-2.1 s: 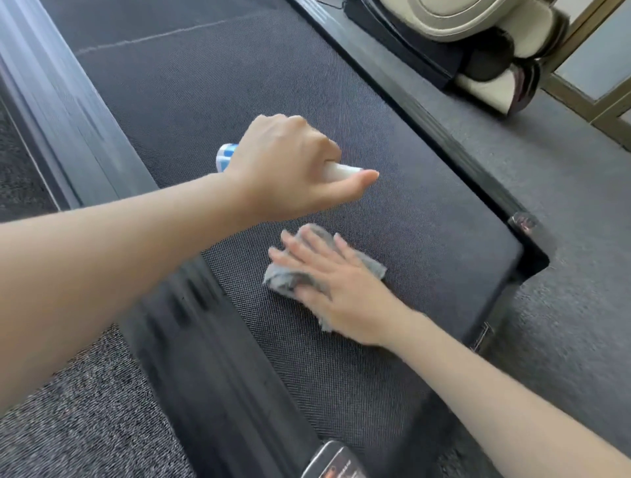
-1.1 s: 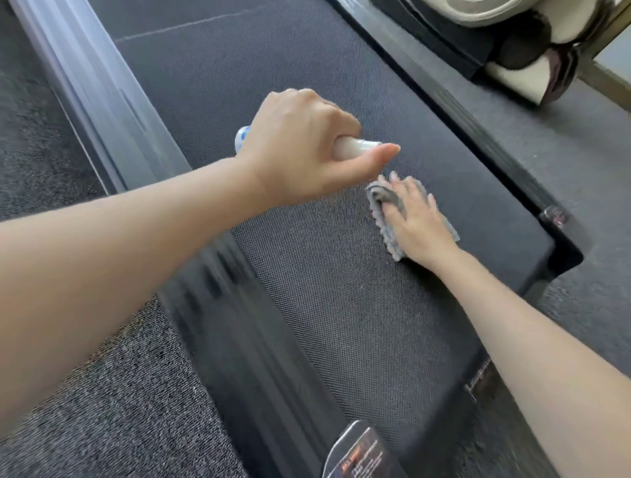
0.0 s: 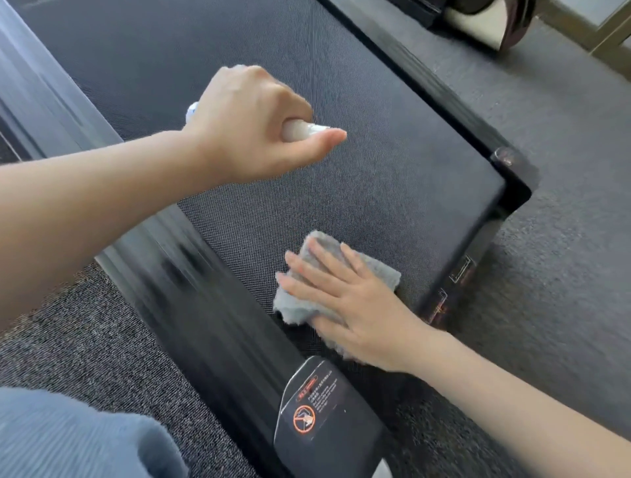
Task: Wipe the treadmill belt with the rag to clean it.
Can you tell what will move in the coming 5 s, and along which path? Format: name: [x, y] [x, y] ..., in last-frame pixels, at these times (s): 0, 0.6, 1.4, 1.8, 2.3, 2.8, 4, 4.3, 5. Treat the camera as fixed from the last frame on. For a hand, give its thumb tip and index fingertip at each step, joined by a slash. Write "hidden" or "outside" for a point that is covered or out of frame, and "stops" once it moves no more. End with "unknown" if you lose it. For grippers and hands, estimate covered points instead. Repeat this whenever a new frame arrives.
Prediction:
white and blue spray bottle: [256, 123] [240, 148] [262, 224] [270, 198] [225, 169] [227, 162] [228, 112] [259, 105] [339, 110]
gray fluffy rag: [333, 289] [347, 249] [392, 229] [392, 228] [366, 304] [299, 270] [410, 178] [301, 242] [469, 179]
left hand: [339, 120]/[271, 129] [323, 152]/[253, 158] [337, 241]/[277, 237] [355, 205]/[288, 208] [309, 168]/[246, 178] [310, 160]/[244, 169] [307, 107]/[241, 122] [335, 101]/[269, 113] [404, 117]/[346, 123]
right hand: [309, 312]/[282, 272] [323, 249]/[306, 211] [368, 218]/[362, 185] [363, 218]/[356, 185] [342, 322]/[315, 282] [276, 298]/[246, 257] [392, 157]/[396, 137] [283, 266]/[253, 231] [459, 165]/[467, 156]

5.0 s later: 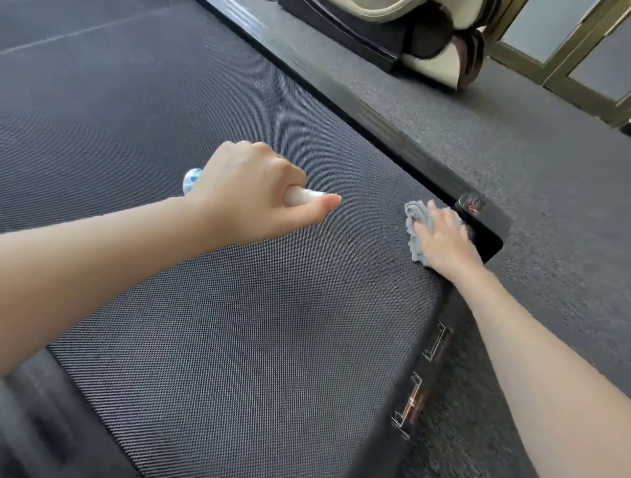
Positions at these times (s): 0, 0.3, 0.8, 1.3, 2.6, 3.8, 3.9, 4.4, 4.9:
white and blue spray bottle: [251, 191] [282, 181] [289, 183] [307, 178] [299, 204] [285, 185] [283, 185] [267, 191] [266, 184]
gray fluffy rag: [434, 232] [323, 309] [441, 224] [336, 294] [428, 256] [342, 378] [287, 456] [364, 373] [402, 265]
left hand: [332, 196]/[265, 203] [362, 188]/[295, 192] [362, 194]/[297, 195] [380, 188]/[314, 188] [370, 212]/[309, 214] [396, 193]/[298, 197] [402, 190]/[302, 197] [379, 201]/[285, 203] [367, 188]/[281, 191]
right hand: [421, 220]/[429, 206] [298, 340]/[271, 299] [424, 214]/[425, 198] [312, 315]/[288, 278] [408, 245]/[403, 215] [310, 404]/[290, 348] outside/[226, 434] [339, 366]/[322, 320] [383, 252]/[386, 220]

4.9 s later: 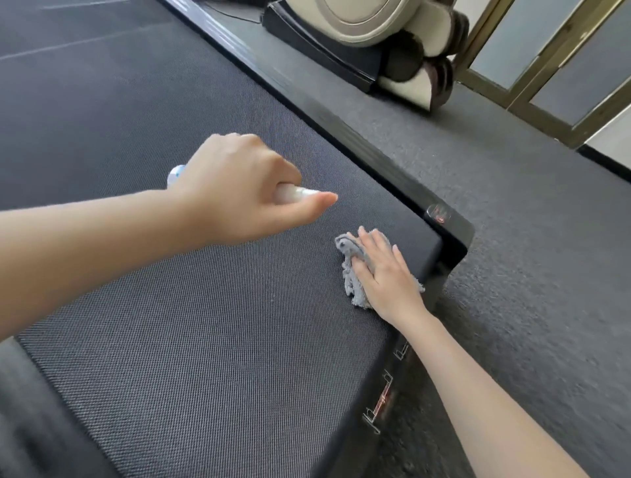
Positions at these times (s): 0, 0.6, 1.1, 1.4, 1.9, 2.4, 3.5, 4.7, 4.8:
white and blue spray bottle: [241, 187] [232, 168] [213, 149] [208, 145] [205, 154] [213, 160] [226, 260] [327, 239] [333, 225]
gray fluffy rag: [373, 268] [397, 226] [378, 202] [280, 226] [406, 231] [239, 351] [305, 460] [403, 281] [395, 288]
left hand: [331, 191]/[255, 195] [312, 169]/[245, 176] [290, 146]/[225, 157] [287, 142]/[220, 154] [285, 149]/[216, 159] [306, 161]/[228, 168] [319, 282]/[240, 273] [401, 248]/[340, 246] [411, 230]/[346, 233]
right hand: [355, 256]/[358, 226] [378, 217]/[386, 198] [365, 189]/[377, 177] [253, 219]/[243, 196] [394, 220]/[403, 208] [208, 366]/[183, 320] outside/[255, 425] [394, 268]/[397, 241] [386, 275]/[384, 244]

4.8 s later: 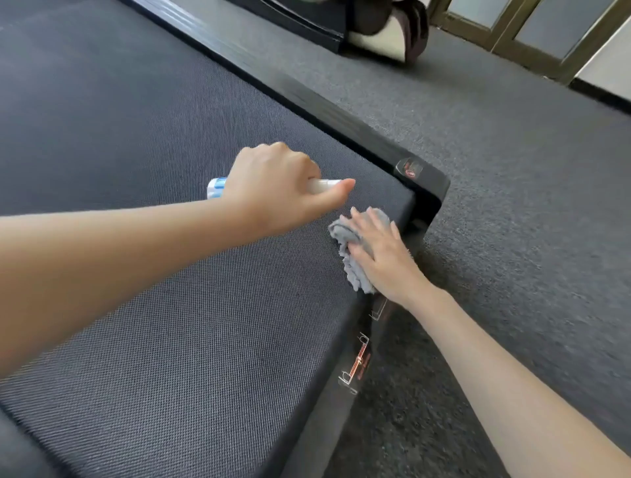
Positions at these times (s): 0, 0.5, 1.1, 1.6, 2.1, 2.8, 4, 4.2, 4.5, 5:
white and blue spray bottle: [270, 188] [354, 174] [288, 151] [277, 149] [264, 145] [254, 149] [125, 308] [92, 324] [88, 305] [138, 270]
gray fluffy rag: [362, 249] [303, 327] [345, 255] [390, 219] [389, 191] [374, 206] [306, 310] [298, 311] [234, 470] outside
left hand: [352, 182]/[288, 196] [423, 166]/[381, 174] [361, 144]/[301, 158] [352, 138]/[288, 157] [339, 134]/[276, 152] [330, 137]/[269, 155] [232, 334]/[152, 315] [216, 347]/[127, 327] [221, 328]/[129, 311] [173, 180]/[148, 268]
right hand: [351, 237]/[345, 205] [271, 337]/[251, 311] [341, 243]/[326, 213] [406, 188]/[392, 214] [381, 185]/[385, 168] [368, 212]/[359, 188] [297, 333]/[285, 297] [289, 336]/[279, 292] outside/[185, 446] [222, 427]/[223, 358]

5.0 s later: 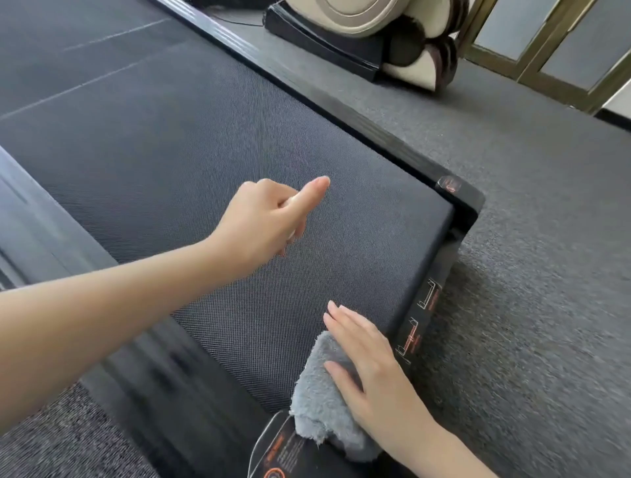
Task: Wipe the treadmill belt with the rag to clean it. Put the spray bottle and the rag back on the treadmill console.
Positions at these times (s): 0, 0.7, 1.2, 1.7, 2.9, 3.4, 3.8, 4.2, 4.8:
white and blue spray bottle: [292, 235] [261, 203] [260, 57] outside hidden hidden hidden hidden hidden
gray fluffy rag: [332, 396] [323, 335] [348, 129] outside hidden hidden hidden hidden hidden
left hand: [328, 176]/[290, 236] [295, 208]/[282, 200] [295, 76]/[279, 68] outside unknown
right hand: [325, 358]/[321, 312] [322, 284]/[335, 285] [356, 88]/[373, 77] outside unknown

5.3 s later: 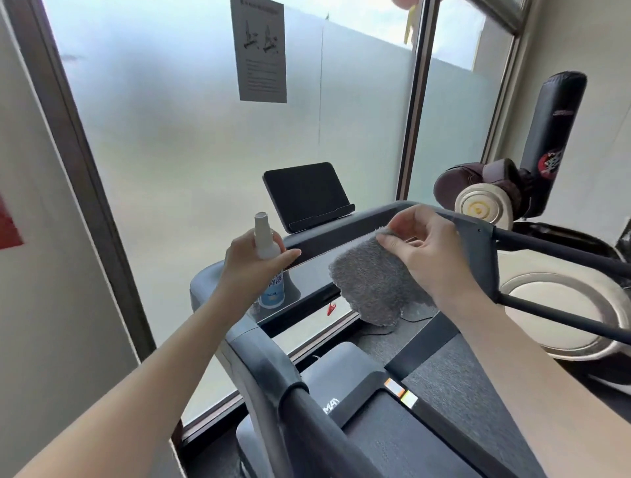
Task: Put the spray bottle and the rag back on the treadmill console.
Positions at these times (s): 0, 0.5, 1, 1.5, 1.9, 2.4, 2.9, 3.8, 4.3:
white and blue spray bottle: [267, 262] [263, 244] [259, 254] [259, 254] [252, 244] stops
gray fluffy rag: [378, 278] [347, 269] [326, 261] [322, 262] [335, 252] [378, 244] [387, 244] [398, 227] [395, 217]
left hand: [299, 247]/[283, 251] [289, 240]/[277, 242] [284, 255]/[272, 252] [287, 259]/[269, 236] [302, 232]/[294, 217] [352, 220]/[360, 224] [360, 224]/[350, 227] [372, 237]/[369, 241] [364, 225]/[374, 225]
right hand: [375, 232]/[387, 228] [347, 237]/[353, 233] [329, 232]/[333, 228] [325, 232]/[331, 227] [340, 219]/[346, 215] [409, 206]/[419, 209] [424, 203]/[430, 209] [426, 171]/[436, 173] [403, 156]/[411, 157]

